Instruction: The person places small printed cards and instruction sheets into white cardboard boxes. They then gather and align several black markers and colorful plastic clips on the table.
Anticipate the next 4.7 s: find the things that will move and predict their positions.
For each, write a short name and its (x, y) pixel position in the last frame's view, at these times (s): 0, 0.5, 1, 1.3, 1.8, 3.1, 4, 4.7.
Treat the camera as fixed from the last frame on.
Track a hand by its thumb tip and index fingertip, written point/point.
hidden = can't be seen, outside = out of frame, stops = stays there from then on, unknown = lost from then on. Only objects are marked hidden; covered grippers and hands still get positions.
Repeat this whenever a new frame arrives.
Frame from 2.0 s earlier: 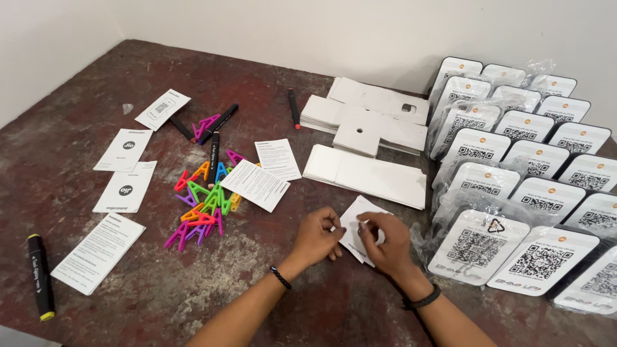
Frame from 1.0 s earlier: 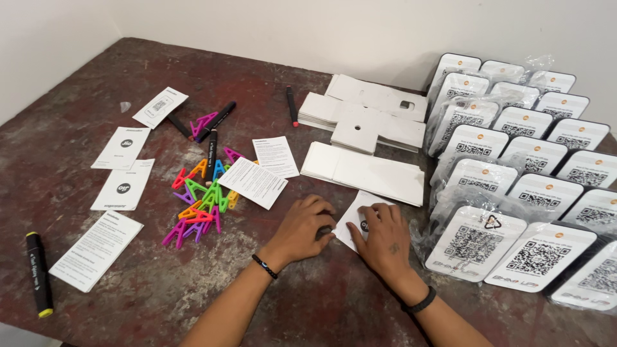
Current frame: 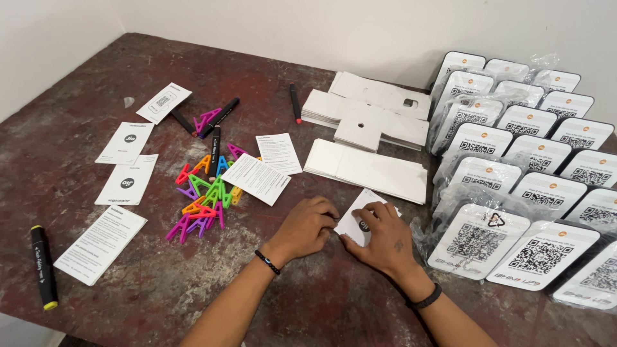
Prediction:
white Jio logo leaflet stack: (365, 219) (368, 218) (371, 218) (372, 218) (373, 219) (350, 218) (364, 203) (365, 205)
left hand: (326, 230)/(333, 228) (334, 233)/(347, 210) (333, 235)/(351, 217) (334, 234)/(347, 216) (360, 246)/(360, 217) (337, 243)/(343, 213) (335, 220)/(338, 209) (227, 163)/(225, 161)
right hand: (344, 236)/(355, 215) (354, 225)/(363, 212) (356, 227)/(359, 218) (348, 244)/(355, 214) (371, 215)/(387, 198) (355, 238)/(349, 208) (363, 222)/(368, 205) (275, 210)/(282, 175)

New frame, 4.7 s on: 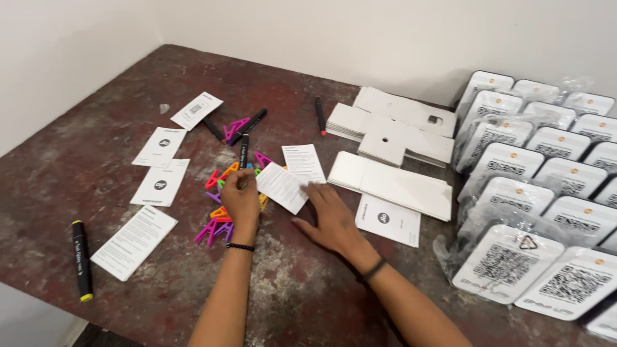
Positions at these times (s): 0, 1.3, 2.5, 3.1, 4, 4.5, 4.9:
folded leaflet with text and QR code: (282, 187) (302, 162) (300, 171) (307, 181) (305, 178) (306, 178) (335, 196)
folded leaflet with text and QR code: (304, 164) (339, 158) (321, 153) (320, 158) hidden hidden hidden
left hand: (252, 171)/(250, 169) (295, 182)/(262, 157) (296, 180)/(293, 173) (299, 183)/(295, 173) (293, 181)/(291, 176) (295, 183)/(292, 178) (315, 193)/(324, 184)
right hand: (297, 220)/(306, 186) (332, 175)/(324, 170) (322, 178)/(324, 170) (324, 183)/(322, 182) (321, 183)/(324, 178) (319, 185)/(321, 182) (355, 193)/(355, 184)

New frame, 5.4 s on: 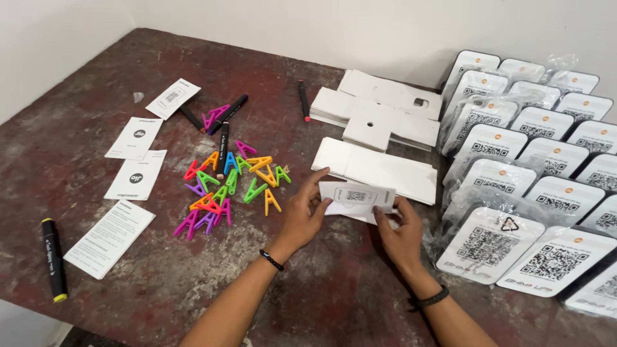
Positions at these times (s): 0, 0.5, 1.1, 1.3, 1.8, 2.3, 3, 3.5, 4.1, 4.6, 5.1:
folded leaflet with text and QR code: (357, 198) (360, 201) (372, 208) (372, 206) stops
left hand: (331, 200)/(326, 169) (329, 204)/(324, 174) (342, 230)/(349, 204) (344, 230)/(349, 206) (337, 217)/(341, 202) (335, 216)/(342, 204) (332, 213)/(333, 202) (319, 218)/(336, 205) (320, 219)/(334, 210) (324, 218)/(334, 209) (331, 216)/(334, 209)
right hand: (377, 207)/(379, 202) (385, 201)/(397, 188) (392, 212)/(400, 192) (381, 218)/(387, 201) (367, 225)/(380, 202) (367, 224)/(374, 206) (378, 214)/(369, 208) (369, 221)/(367, 212) (393, 210)/(384, 203) (395, 199)/(403, 190) (402, 196)/(404, 195)

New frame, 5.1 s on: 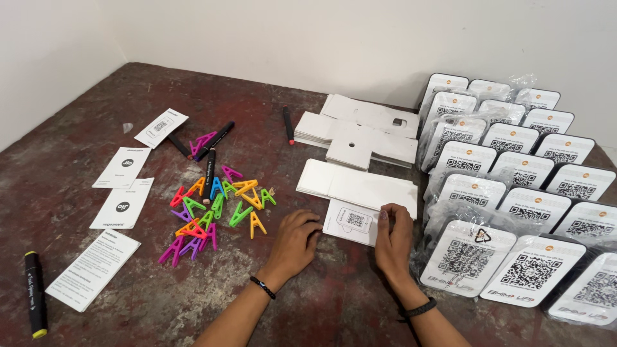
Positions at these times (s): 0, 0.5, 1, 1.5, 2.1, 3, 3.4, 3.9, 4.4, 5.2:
left hand: (315, 236)/(319, 228) (319, 236)/(322, 227) (319, 235)/(322, 226) (321, 237)/(323, 217) (324, 240)/(324, 217) (318, 209)/(319, 197) (319, 210)/(320, 199) stops
right hand: (383, 213)/(385, 211) (375, 219)/(378, 215) (362, 238)/(361, 230) (356, 242)/(355, 233) (361, 227)/(367, 220) (364, 226)/(372, 219) (368, 225)/(374, 220) (371, 223)/(380, 216) stops

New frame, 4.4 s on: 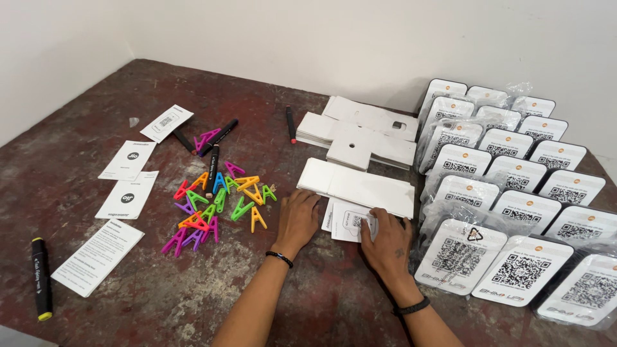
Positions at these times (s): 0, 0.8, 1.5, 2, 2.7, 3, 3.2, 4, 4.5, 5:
white Jio logo leaflet: (127, 160) (127, 160) (127, 160) (127, 160) (127, 160) (127, 160) (127, 160) (134, 158) (140, 162) (141, 160)
left hand: (317, 208)/(319, 197) (317, 209)/(317, 200) (316, 209)/(317, 199) (317, 209)/(317, 198) (218, 183)/(214, 175) (188, 169)/(170, 152) (183, 162)/(161, 148) (185, 150)/(165, 133) (181, 151)/(173, 136) (184, 153)/(172, 133)
right hand: (365, 221)/(373, 214) (367, 220)/(375, 214) (363, 221)/(372, 213) (362, 221)/(371, 214) (257, 208)/(260, 189) (230, 189)/(236, 178) stops

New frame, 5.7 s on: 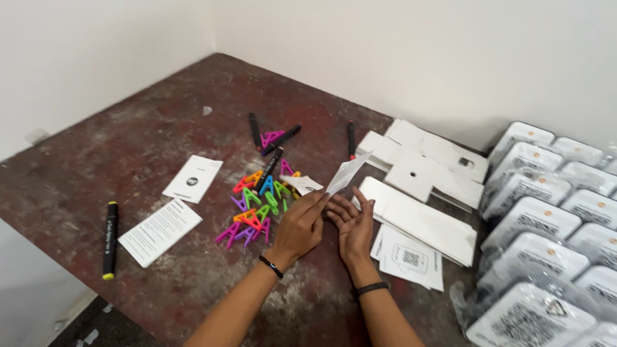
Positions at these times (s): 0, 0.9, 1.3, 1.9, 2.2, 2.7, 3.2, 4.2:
white QR code leaflet: (347, 173) (338, 215) (348, 214) (338, 212) (339, 212) (343, 204) (408, 247) (395, 244)
white Jio logo leaflet: (302, 184) (342, 185) (353, 186) (348, 195) hidden hidden hidden hidden
left hand: (318, 211)/(327, 194) (321, 217)/(316, 193) (327, 225)/(328, 206) (324, 225)/(323, 203) (323, 222)/(321, 202) (348, 228)/(325, 192) (387, 245)/(366, 202) (376, 240)/(377, 229)
right hand: (371, 201)/(352, 188) (342, 223)/(345, 211) (359, 215)/(360, 207) (346, 222)/(352, 219) (345, 224)/(350, 219) (352, 221)/(357, 219) (431, 259)/(433, 256) (418, 256)/(419, 250)

